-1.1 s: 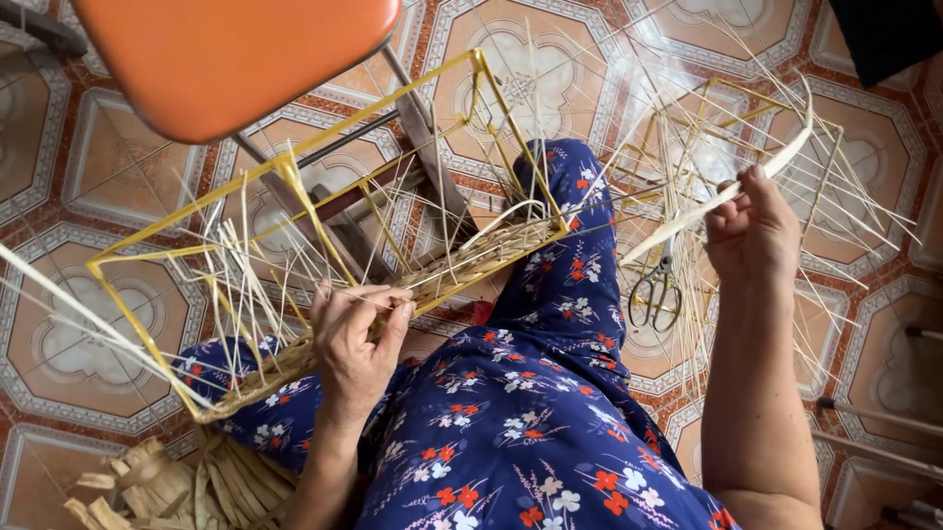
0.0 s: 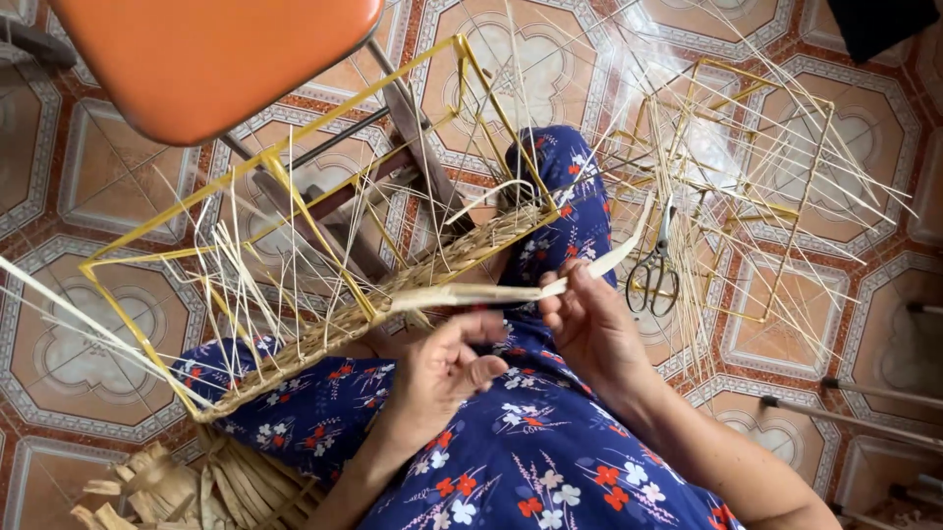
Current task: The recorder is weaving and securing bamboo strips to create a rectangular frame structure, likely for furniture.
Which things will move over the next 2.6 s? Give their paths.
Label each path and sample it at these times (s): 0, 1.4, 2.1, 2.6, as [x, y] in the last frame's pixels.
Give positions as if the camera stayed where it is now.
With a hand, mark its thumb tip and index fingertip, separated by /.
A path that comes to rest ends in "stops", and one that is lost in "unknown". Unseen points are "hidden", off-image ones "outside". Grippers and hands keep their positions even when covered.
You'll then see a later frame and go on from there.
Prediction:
pale flat weaving strip: [545, 290] [455, 369] [440, 342] [442, 341]
dark metal scissors: [654, 271] [691, 316] [485, 360] [506, 359]
left hand: [493, 361]/[496, 339] [422, 340]/[455, 333] [448, 363]/[474, 343] [454, 360]/[480, 352]
right hand: [584, 270]/[569, 272] [679, 321]/[705, 274] [494, 414]/[483, 320] [498, 397]/[498, 324]

